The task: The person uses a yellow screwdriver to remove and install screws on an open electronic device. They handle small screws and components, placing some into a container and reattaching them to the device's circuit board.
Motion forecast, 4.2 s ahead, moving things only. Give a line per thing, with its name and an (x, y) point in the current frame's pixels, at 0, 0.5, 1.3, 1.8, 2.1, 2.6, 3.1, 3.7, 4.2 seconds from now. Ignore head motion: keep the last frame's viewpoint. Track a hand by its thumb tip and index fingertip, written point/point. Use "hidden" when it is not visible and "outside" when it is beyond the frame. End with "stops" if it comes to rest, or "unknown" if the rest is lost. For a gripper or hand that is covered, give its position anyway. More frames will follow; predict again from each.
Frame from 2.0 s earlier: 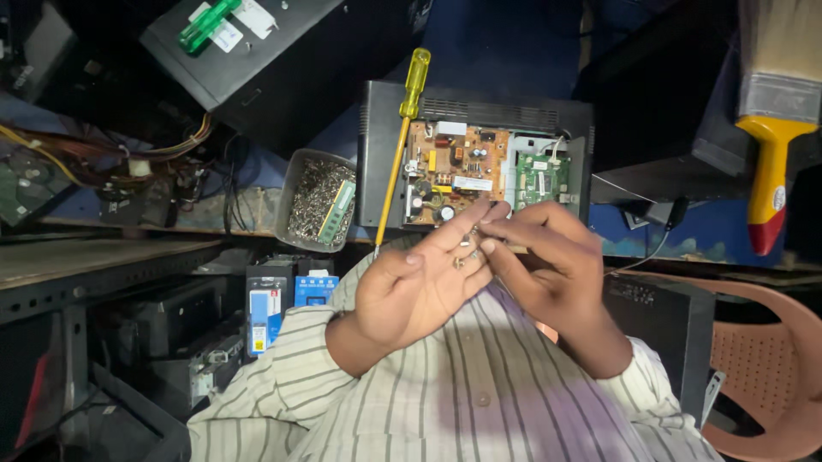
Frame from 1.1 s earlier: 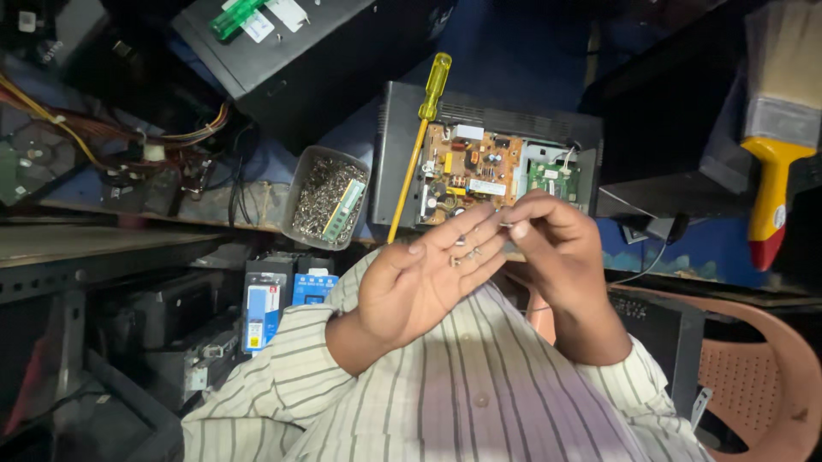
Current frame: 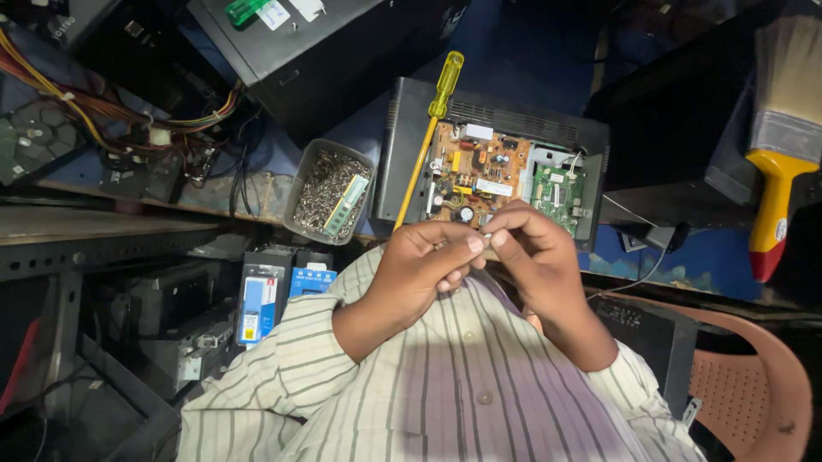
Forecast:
small silver screw: (487, 239) (465, 252) (444, 181) (445, 178) (446, 176) (449, 171) (485, 203) (483, 225) (484, 224)
left hand: (473, 243)/(483, 244) (455, 248)/(463, 250) (434, 187)/(433, 184) (437, 187)/(435, 181) (437, 184)/(437, 178) (439, 181)/(439, 175) (429, 182)/(425, 163) (384, 215)/(382, 210) (358, 214)/(352, 193)
right hand: (493, 236)/(488, 235) (476, 257)/(474, 241) (454, 174)/(453, 165) (454, 173)/(449, 164) (458, 178)/(450, 164) (462, 165)/(459, 154) (493, 207)/(496, 197) (486, 231)/(489, 218) (494, 229)/(492, 213)

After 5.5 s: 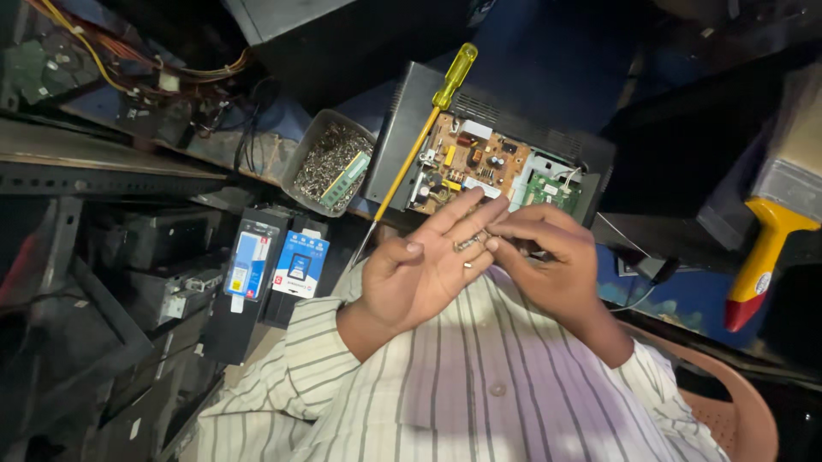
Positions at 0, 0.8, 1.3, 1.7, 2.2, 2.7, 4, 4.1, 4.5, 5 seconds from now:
small silver screw: hidden (464, 242) (495, 228) (476, 221) (466, 154) (447, 157) (447, 157) (448, 157) (447, 158) (486, 159)
left hand: (415, 248)/(484, 191) (413, 235)/(491, 195) (461, 228)/(482, 222) (464, 222)/(474, 221) (445, 186)/(446, 165) (439, 179)/(442, 152) stops
right hand: (491, 242)/(496, 225) (479, 250)/(479, 236) (509, 229)/(505, 226) (479, 230)/(478, 219) (472, 160)/(470, 147) (457, 159)/(453, 145) (461, 162)/(453, 148) (459, 162)/(454, 148) (460, 159)/(447, 150) (493, 161)/(488, 151)

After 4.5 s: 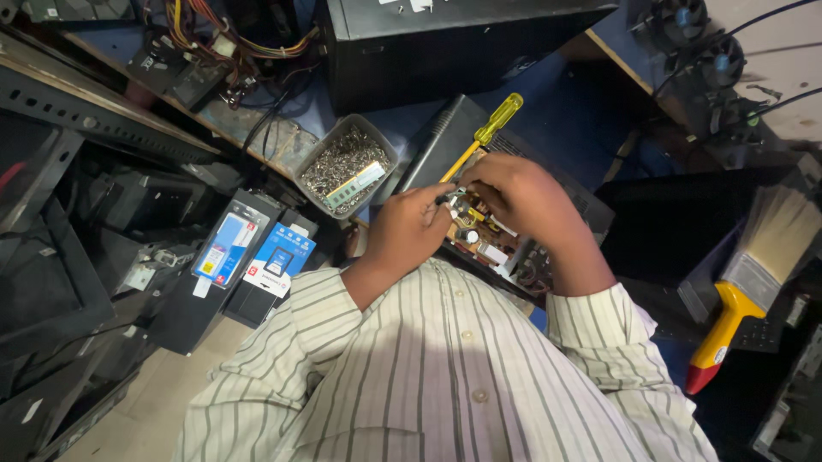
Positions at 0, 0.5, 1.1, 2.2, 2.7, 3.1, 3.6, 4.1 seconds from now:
small silver screw: (461, 189) (494, 199) (483, 259) (454, 265) (440, 271) (434, 277) hidden hidden
left hand: (445, 210)/(451, 186) (446, 208)/(451, 185) (460, 245)/(470, 239) (442, 261)/(456, 265) (429, 267)/(439, 273) (416, 251)/(446, 258) (384, 219)/(456, 209) (378, 216)/(456, 218)
right hand: (472, 193)/(463, 182) (500, 202)/(496, 192) (489, 270)/(495, 257) (454, 277)/(463, 255) (440, 280)/(450, 263) (438, 285)/(445, 271) (431, 293)/(439, 281) (438, 275)/(448, 256)

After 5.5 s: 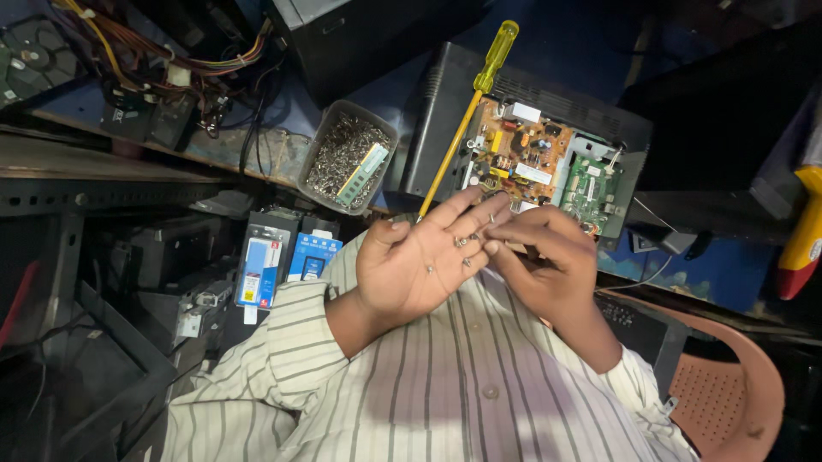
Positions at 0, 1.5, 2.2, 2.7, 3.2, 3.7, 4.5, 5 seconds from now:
handful of assorted silver screws: hidden hidden hidden hidden (345, 156) (344, 154) (456, 206) (526, 222)
left hand: (400, 219)/(487, 187) (338, 145)/(346, 142) (358, 155)/(374, 137) (356, 141)/(362, 136) (329, 123)/(342, 128) (323, 127)/(351, 102) (428, 185)/(469, 147) (505, 202)/(545, 163)
right hand: (490, 244)/(496, 227) (497, 253)/(495, 240) (490, 258)/(490, 246) (484, 254)/(483, 243) (480, 254)/(475, 242) (481, 255)/(476, 243) (511, 249)/(515, 232) (549, 237)/(563, 225)

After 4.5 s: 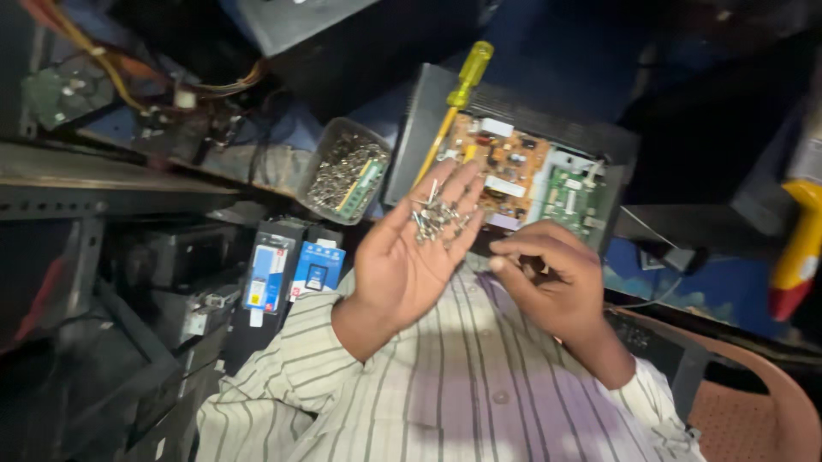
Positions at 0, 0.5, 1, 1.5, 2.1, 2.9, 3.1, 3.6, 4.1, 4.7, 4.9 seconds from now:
handful of assorted silver screws: (437, 217) (504, 234) (519, 244) (523, 252) (523, 254) (522, 258) (521, 260) (519, 261) (515, 254) (519, 254) (523, 251)
left hand: (407, 196)/(451, 160) (479, 213)/(525, 176) (492, 219)/(539, 190) (502, 226)/(547, 200) (502, 229)/(546, 200) (500, 232)/(542, 214) (505, 233)/(542, 228) (501, 233)/(543, 219) (495, 227)/(540, 209) (474, 218)/(546, 206) (473, 217)/(546, 204)
right hand: (495, 261)/(498, 244) (529, 249)/(542, 238) (551, 254)/(562, 240) (545, 258)/(553, 243) (557, 255)/(569, 248) (551, 254)/(563, 239) (548, 257)/(560, 240) (551, 257)/(567, 246) (544, 255)/(558, 242) (537, 264)/(546, 248) (532, 274)/(539, 265)

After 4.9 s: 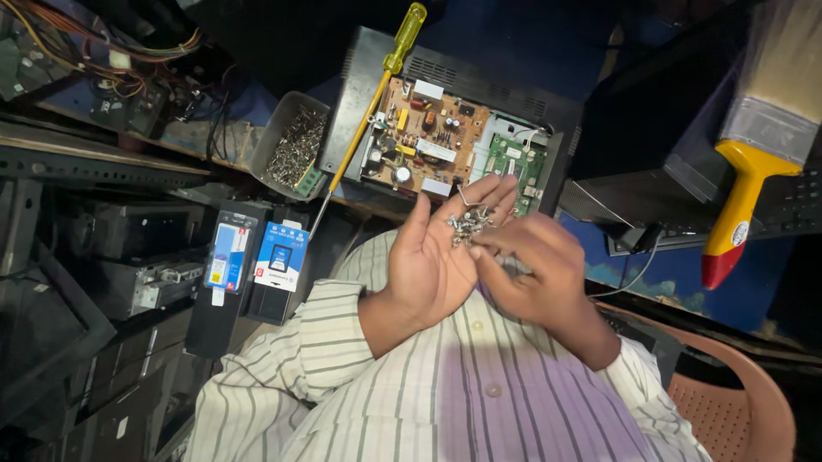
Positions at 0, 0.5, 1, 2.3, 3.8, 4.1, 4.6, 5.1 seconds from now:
handful of assorted silver screws: (470, 225) (473, 219) (467, 218) (457, 216) (453, 228) (449, 230) (428, 221) (394, 203)
small silver screw: hidden hidden (450, 257) (509, 241) (505, 236) (499, 232) (484, 225) (453, 206)
left hand: (419, 189)/(494, 177) (413, 192)/(493, 173) (411, 192)/(490, 171) (406, 193)/(474, 168) (433, 207)/(474, 187) (435, 211)/(464, 191) (417, 205)/(441, 187) (379, 182)/(413, 163)
right hand: (477, 247)/(481, 236) (463, 253)/(467, 246) (454, 260)/(460, 252) (523, 245)/(519, 234) (519, 237)/(509, 226) (512, 235)/(501, 223) (496, 225)/(486, 216) (468, 207)/(457, 197)

